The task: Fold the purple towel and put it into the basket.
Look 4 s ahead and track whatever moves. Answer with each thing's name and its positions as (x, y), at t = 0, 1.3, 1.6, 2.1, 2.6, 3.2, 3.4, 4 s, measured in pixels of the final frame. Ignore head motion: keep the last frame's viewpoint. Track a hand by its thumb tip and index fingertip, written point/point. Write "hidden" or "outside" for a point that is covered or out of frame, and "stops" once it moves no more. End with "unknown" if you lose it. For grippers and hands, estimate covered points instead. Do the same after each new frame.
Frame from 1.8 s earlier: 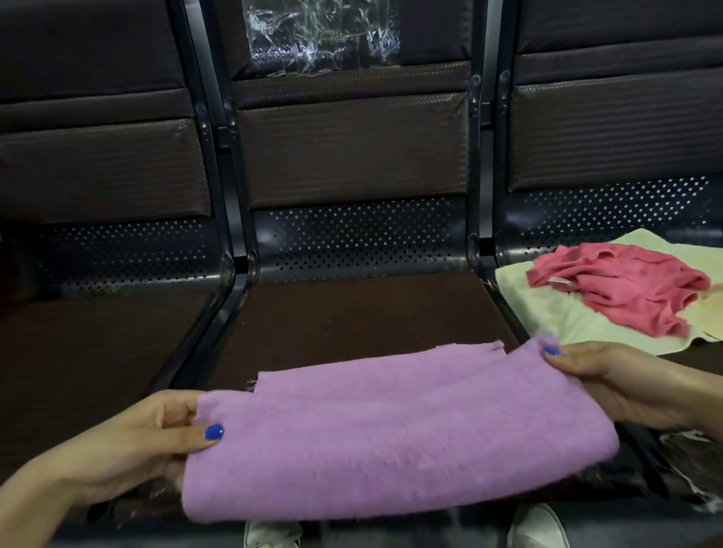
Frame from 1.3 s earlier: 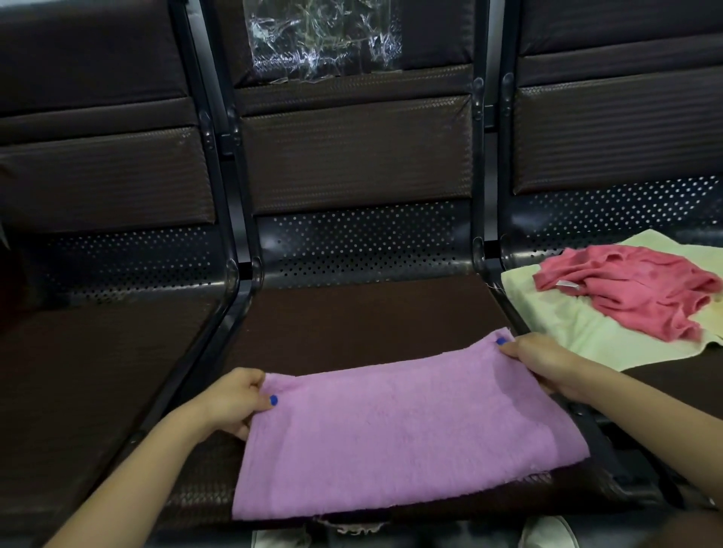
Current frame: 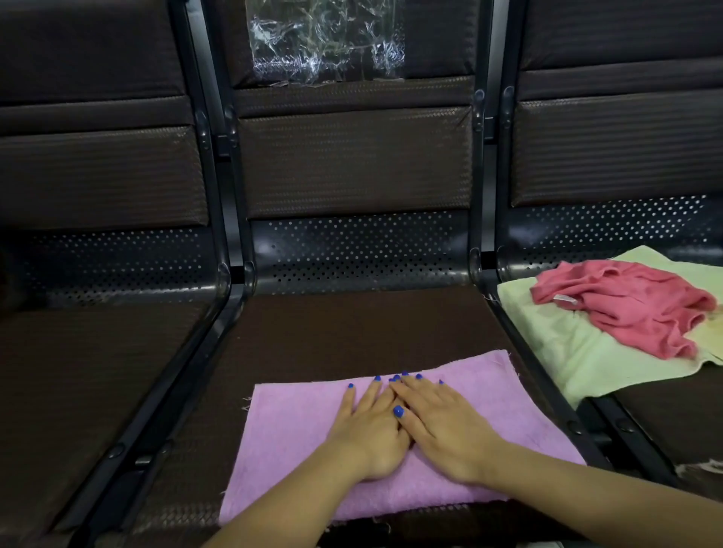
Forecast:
purple towel: (395, 438) (391, 440) (368, 438) (328, 444) (316, 444) (313, 446) (320, 446) (312, 427)
left hand: (405, 414)/(405, 375) (460, 475)/(441, 408) (454, 508)/(437, 403) (251, 397)/(271, 406) (252, 410)/(273, 392) (265, 414)/(240, 433) (296, 431)/(260, 442) (273, 414)/(241, 378)
right hand: (401, 406)/(388, 374) (498, 404)/(500, 412) (456, 367)/(454, 365) (254, 446)/(250, 440) (258, 453)/(241, 438) (349, 470)/(357, 477) (387, 416)/(410, 437) (360, 416)/(362, 407)

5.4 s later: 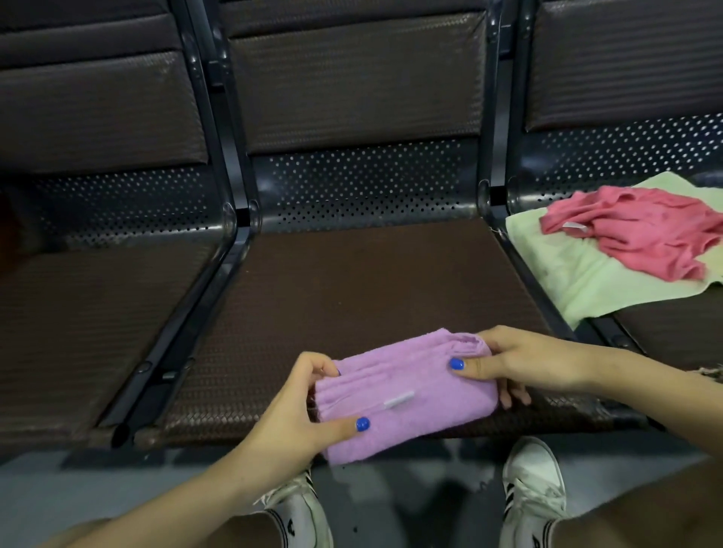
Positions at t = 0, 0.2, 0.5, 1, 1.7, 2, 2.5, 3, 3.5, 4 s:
purple towel: (407, 395) (405, 392) (405, 391) (406, 377) (401, 369) (389, 373) (389, 373) (401, 341) (482, 258) outside
left hand: (373, 434)/(345, 381) (377, 437)/(359, 367) (388, 421)/(343, 385) (413, 407)/(393, 342) (372, 390)/(350, 371) (347, 358)/(331, 365) (353, 352)/(338, 362) (394, 349)/(401, 339) (461, 253)/(459, 260) outside
right hand: (442, 366)/(442, 377) (437, 349)/(441, 356) (433, 337)/(425, 355) (422, 317)/(428, 327) (421, 305)/(418, 322) (421, 314)/(444, 338) (411, 312)/(430, 313) (407, 267)/(414, 276) (520, 192)/(459, 246) outside

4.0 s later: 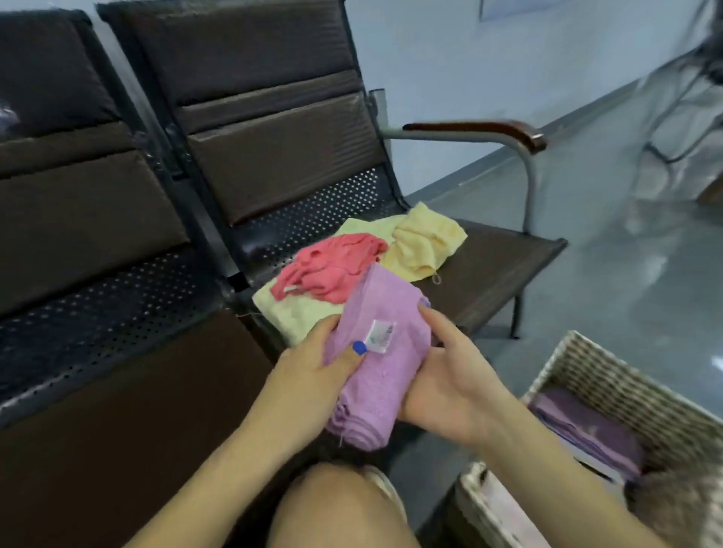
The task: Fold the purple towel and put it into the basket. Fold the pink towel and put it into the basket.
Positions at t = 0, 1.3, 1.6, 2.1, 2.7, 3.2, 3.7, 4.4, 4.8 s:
purple towel: (378, 353) (576, 448) (583, 460) (579, 442) (590, 456) hidden hidden hidden hidden
pink towel: (331, 267) (331, 267) (331, 267) (331, 267) (331, 267) (331, 267) (341, 267) (241, 290) (127, 423)
left hand: (370, 338)/(365, 321) (505, 395)/(468, 344) (516, 388)/(480, 342) (500, 394)/(474, 343) (388, 357)/(397, 349) (163, 400)/(174, 389) (174, 437)/(197, 418) (144, 418)/(148, 404) (90, 409)/(71, 380)
right hand: (404, 309)/(355, 330) (572, 457)/(580, 459) (559, 454)/(570, 462) (562, 444)/(583, 448) (496, 417)/(507, 440) (339, 315)/(342, 283) (355, 300)/(362, 305) (209, 214)/(209, 240) (1, 386)/outside

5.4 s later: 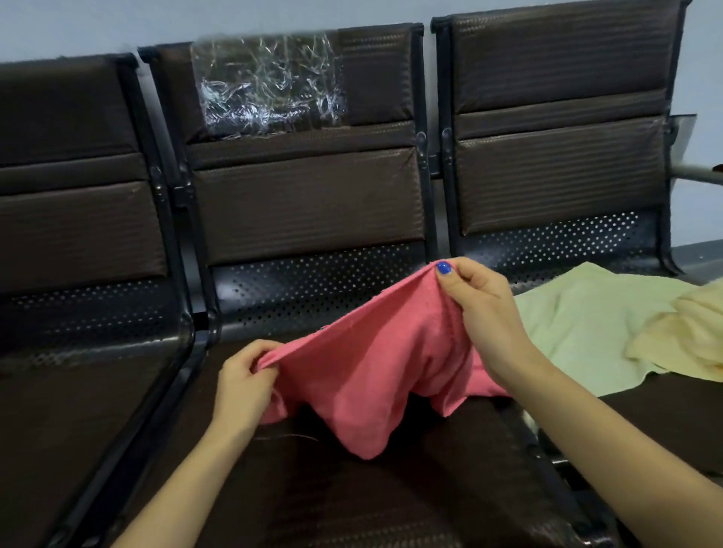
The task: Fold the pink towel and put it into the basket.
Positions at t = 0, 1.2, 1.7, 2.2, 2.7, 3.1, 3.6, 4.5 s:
pink towel: (378, 356) (408, 393) (350, 424) (326, 415) (373, 440) (358, 453) (313, 416) (329, 380)
left hand: (272, 370)/(293, 355) (326, 356)/(337, 356) (186, 355)/(202, 365) (54, 429)/(69, 427) (333, 379)/(354, 371) (332, 402)/(324, 439) (175, 331)/(190, 356) (157, 339)/(177, 364)
right hand: (435, 265)/(421, 280) (307, 387)/(314, 358) (331, 473)/(317, 448) (451, 393)/(455, 384) (327, 390)/(296, 394) (324, 413)/(318, 412) (373, 388)/(363, 379) (491, 260)/(484, 259)

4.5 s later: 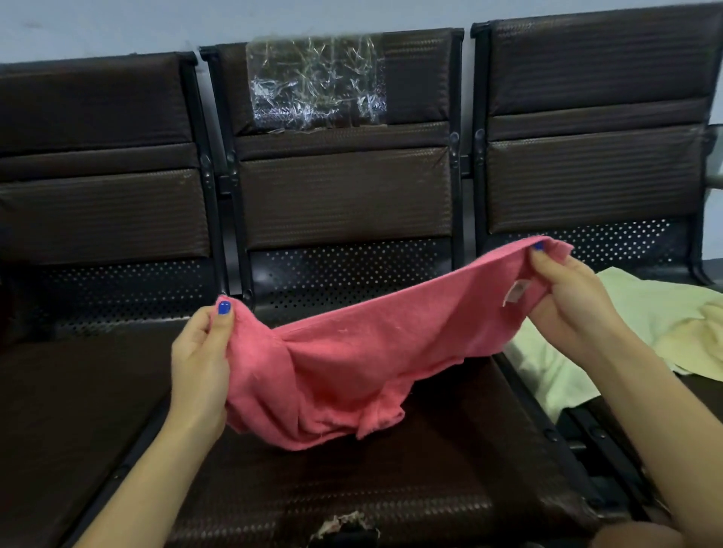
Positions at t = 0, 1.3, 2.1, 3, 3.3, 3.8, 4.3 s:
pink towel: (367, 350) (403, 413) (384, 407) (384, 420) (394, 417) (397, 411) (379, 380)
left hand: (226, 299)/(242, 321) (405, 367)/(410, 374) (370, 362)/(395, 343) (385, 353)/(376, 359) (386, 348)/(393, 369) (379, 357)/(379, 375) (360, 348)/(351, 356)
right hand: (523, 249)/(518, 246) (400, 391)/(414, 366) (355, 377)/(367, 341) (373, 372)/(367, 354) (384, 363)/(387, 361) (370, 337)/(376, 346) (407, 290)/(405, 298)

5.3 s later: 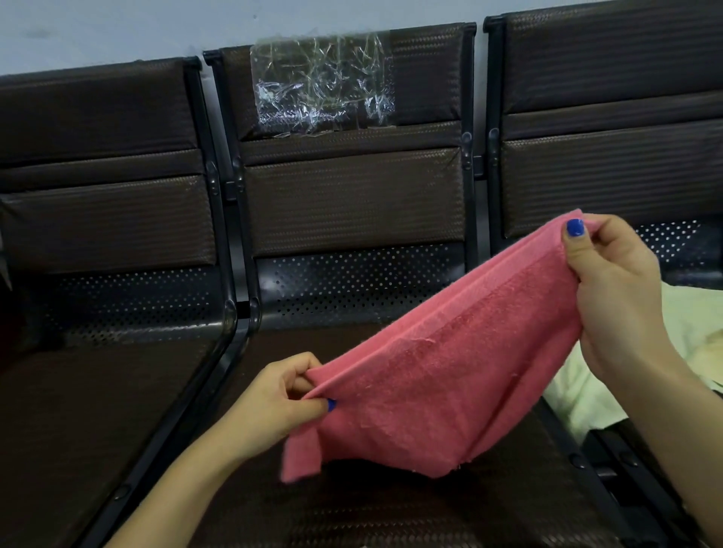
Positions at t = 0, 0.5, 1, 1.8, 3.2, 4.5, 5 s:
pink towel: (452, 367) (447, 372) (395, 387) (425, 482) (415, 484) (405, 440) (399, 411)
left hand: (336, 406)/(330, 395) (296, 387)/(299, 385) (136, 341)/(152, 315) (270, 387)/(280, 391) (313, 416)/(291, 422) (326, 360)/(329, 373) (308, 348)/(303, 349)
right hand: (574, 210)/(551, 235) (584, 233)/(583, 246) (664, 215)/(654, 228) (555, 321)/(541, 339) (499, 388)/(512, 396) (482, 345)/(484, 355) (478, 331)/(472, 322)

